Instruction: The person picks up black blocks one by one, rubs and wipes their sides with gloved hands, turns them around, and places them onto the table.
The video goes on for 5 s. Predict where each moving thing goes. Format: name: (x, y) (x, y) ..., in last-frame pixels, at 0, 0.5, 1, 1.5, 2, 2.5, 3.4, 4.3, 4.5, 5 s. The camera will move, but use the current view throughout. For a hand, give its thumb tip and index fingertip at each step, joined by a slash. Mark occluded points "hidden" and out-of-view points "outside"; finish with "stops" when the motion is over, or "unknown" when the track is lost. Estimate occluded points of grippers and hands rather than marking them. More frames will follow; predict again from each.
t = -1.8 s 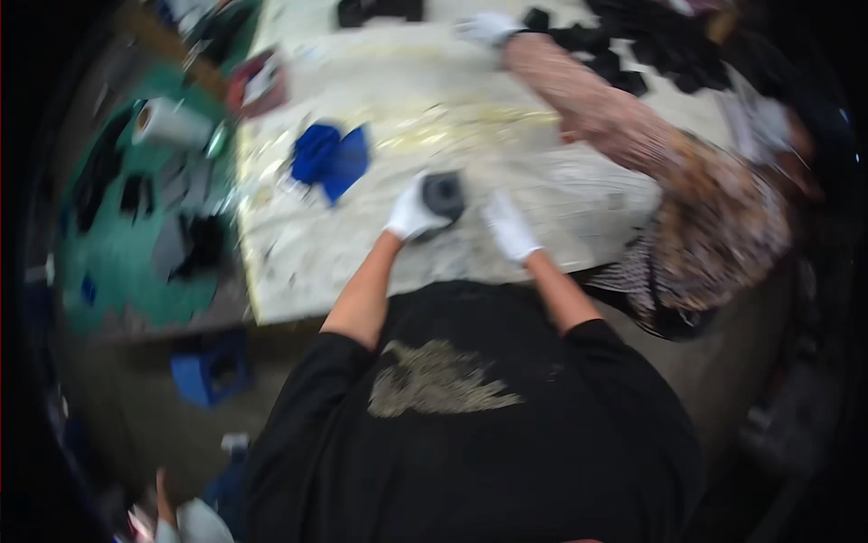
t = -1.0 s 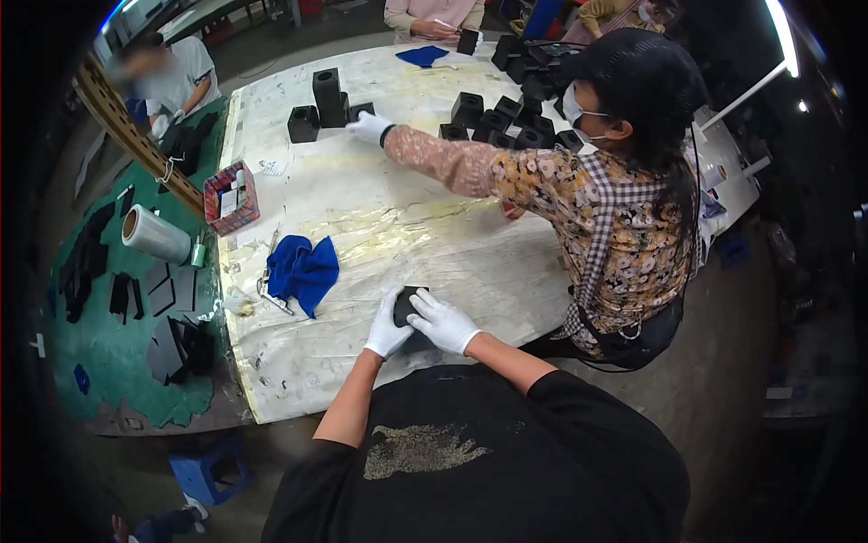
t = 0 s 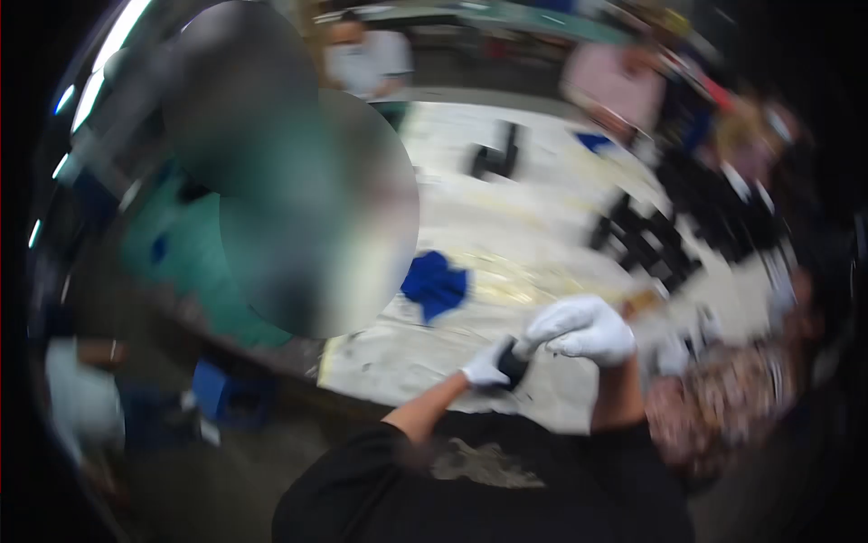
black block with round hole: (513, 361) (508, 366) (499, 379) (489, 360) (489, 356) (496, 351) (507, 343) (504, 370) (494, 370) (511, 360)
left hand: (508, 381)/(513, 337) (507, 388)/(508, 337) (508, 374)/(509, 332) (488, 377)/(491, 338) (499, 368)/(501, 335) (503, 379)/(510, 378) (495, 365)/(492, 332) (496, 385)/(488, 346) (496, 387)/(491, 349) (494, 365)/(503, 345)
right hand: (568, 342)/(548, 341) (497, 354)/(504, 341) (487, 356)/(495, 339) (478, 352)/(488, 328) (484, 360)/(497, 330) (494, 374)/(499, 347) (477, 361)/(486, 334) (521, 357)/(526, 345) (490, 382)/(500, 354) (531, 363)/(534, 348)

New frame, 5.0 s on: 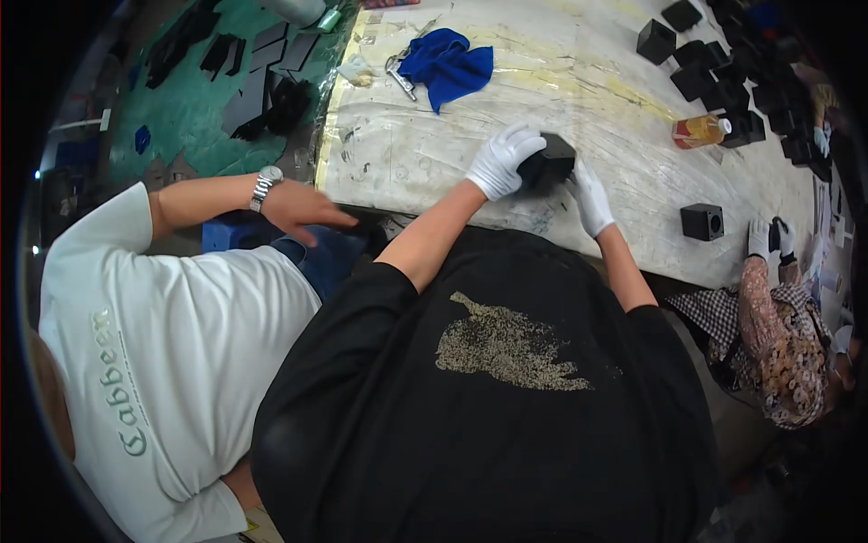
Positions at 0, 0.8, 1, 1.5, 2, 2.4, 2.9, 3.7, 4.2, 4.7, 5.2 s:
black block with round hole: (548, 160) (517, 172) (531, 162) (535, 159) (540, 149) (525, 151) (556, 168) (525, 148) (528, 136) (576, 128) (551, 155)
left hand: (526, 164)/(539, 138) (527, 193)/(510, 149) (527, 190)/(512, 144) (526, 182)/(506, 129) (525, 169)/(511, 129) (526, 171)/(511, 130) (646, 195)/(715, 213) (504, 176)/(530, 135) (517, 172)/(518, 115) (515, 99)/(508, 74) (572, 69)/(557, 81)
right hand: (572, 168)/(576, 151) (519, 159)/(532, 128) (554, 166)/(566, 153) (539, 177)/(543, 150) (499, 177)/(508, 135) (528, 158)/(551, 124) (572, 174)/(576, 152) (557, 155)/(557, 132) (528, 156)/(568, 106) (599, 123)/(556, 122) (590, 134)/(545, 132)

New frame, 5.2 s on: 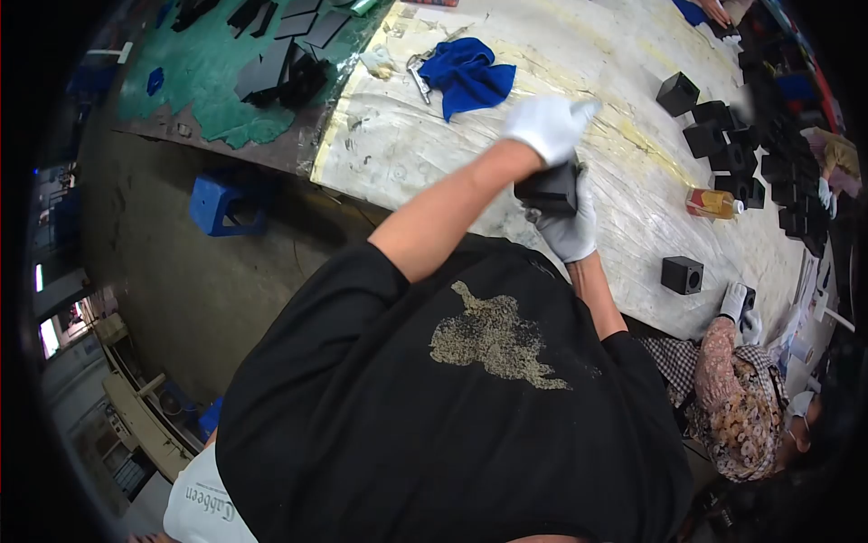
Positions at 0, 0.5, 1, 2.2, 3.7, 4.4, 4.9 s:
black block with round hole: (548, 186) (592, 167) (739, 98) hidden hidden hidden hidden
black block with round hole: outside outside outside outside (609, 173) (571, 186) (573, 182)
left hand: (587, 109)/(570, 116) (558, 147)/(555, 144) (563, 148)/(563, 146) (559, 150)/(560, 144) (592, 194)/(617, 137) (561, 200)/(575, 148) (554, 192)/(564, 157)
right hand: (590, 173)/(547, 163) (634, 170)/(599, 154) (768, 108)/(755, 102) outside (615, 192)/(617, 183) (578, 196)/(601, 184) (542, 202)/(569, 171)

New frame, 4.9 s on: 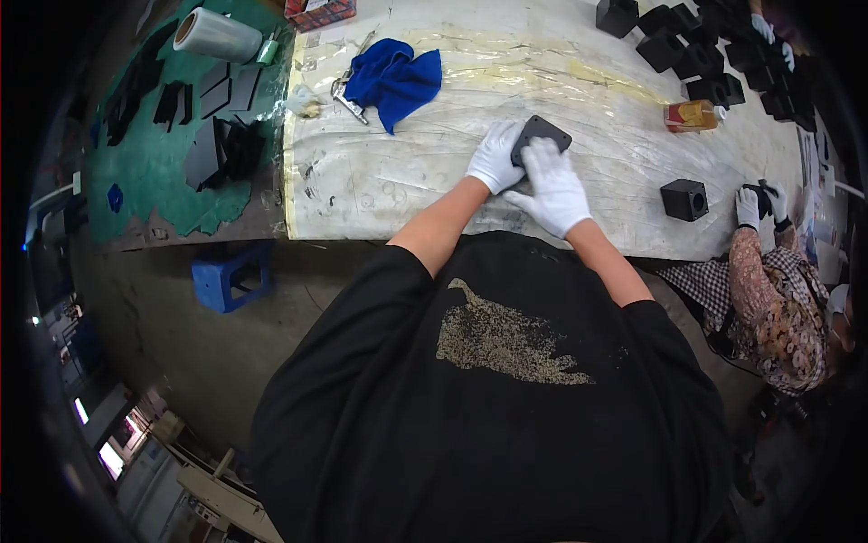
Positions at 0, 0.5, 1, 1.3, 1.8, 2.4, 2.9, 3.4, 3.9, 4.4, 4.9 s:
black block with round hole: (540, 145) (548, 145) (528, 158) (534, 147) (550, 146) (533, 150) (535, 152) (553, 148) (571, 144) (551, 135) (518, 143)
left hand: (524, 162)/(521, 124) (529, 160)/(528, 126) (531, 155)/(527, 127) (527, 158)/(525, 125) (527, 160)/(523, 128) (529, 156)/(526, 126) (522, 166)/(519, 122) (529, 151)/(531, 118) (530, 154)/(527, 127) (518, 146)/(518, 108) (501, 145)/(496, 117)
right hand: (512, 183)/(528, 140) (505, 155)/(524, 115) (520, 128)/(542, 96) (513, 175)/(531, 138) (507, 154)/(524, 115) (541, 135)/(560, 104) (597, 134)/(613, 119) (522, 132)/(542, 110) (511, 117)/(527, 97) (581, 126)/(586, 123) (505, 88)/(518, 71)

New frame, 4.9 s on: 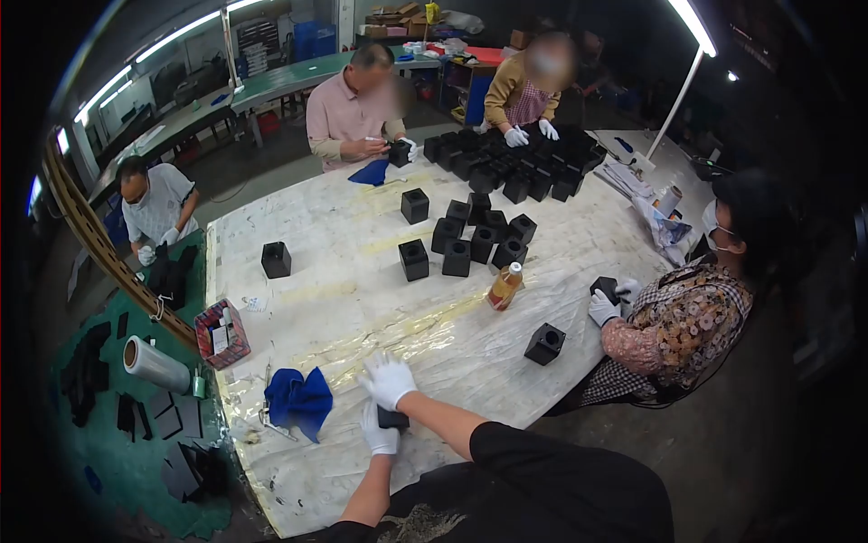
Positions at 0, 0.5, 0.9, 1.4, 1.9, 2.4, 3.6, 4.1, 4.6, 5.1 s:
black block with round hole: (392, 414) (391, 416) (396, 394) (388, 395) (391, 420) (392, 419) (395, 402) (388, 417) (400, 403) (393, 405)
right hand: (370, 377)/(372, 359) (356, 381)/(362, 364) (358, 406)/(356, 386) (430, 374)/(439, 363) (358, 393)/(361, 370) (356, 390)/(356, 365) (397, 397)/(404, 375) (381, 412)/(384, 386) (367, 412)/(368, 391) (413, 384)/(423, 372)

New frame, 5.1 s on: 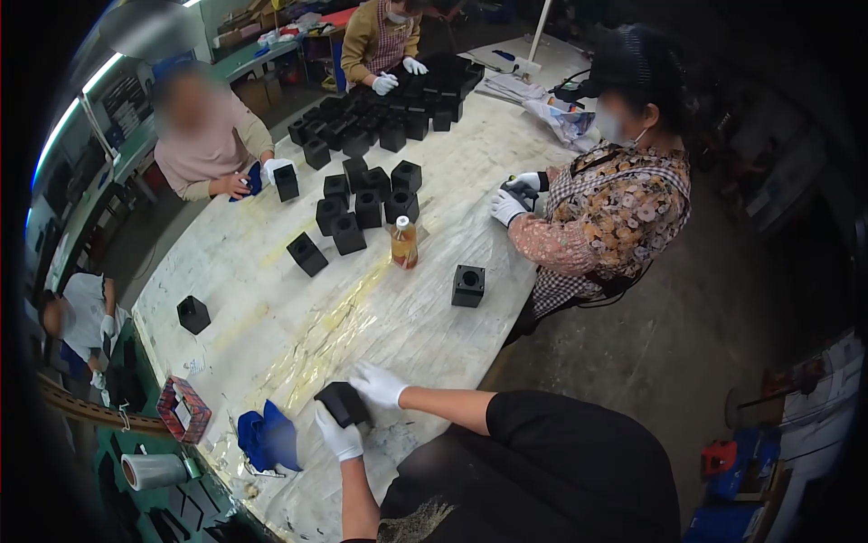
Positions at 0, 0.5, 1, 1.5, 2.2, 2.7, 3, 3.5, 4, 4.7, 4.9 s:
black block with round hole: (343, 406) (350, 402) (357, 404) (328, 416) (333, 412) (336, 407) (340, 395) hidden hidden (342, 392) (344, 382)
left hand: (342, 421)/(318, 401) (344, 415)/(324, 394) (351, 412)/(333, 394) (333, 417)/(319, 413) (333, 421)/(319, 415) (332, 421)/(320, 412) (328, 400)/(324, 389) (354, 391)/(331, 374) (358, 394)/(329, 378) (359, 399)/(328, 381) (345, 390)/(330, 374)
right hand: (348, 380)/(355, 362) (362, 358)/(356, 358) (334, 374)/(328, 364) (317, 413)/(313, 388) (300, 397)/(291, 374) (320, 373)/(315, 348) (374, 362)/(379, 344) (316, 405)/(308, 385) (316, 406)/(308, 385) (318, 385)/(310, 360) (311, 411)/(299, 388)

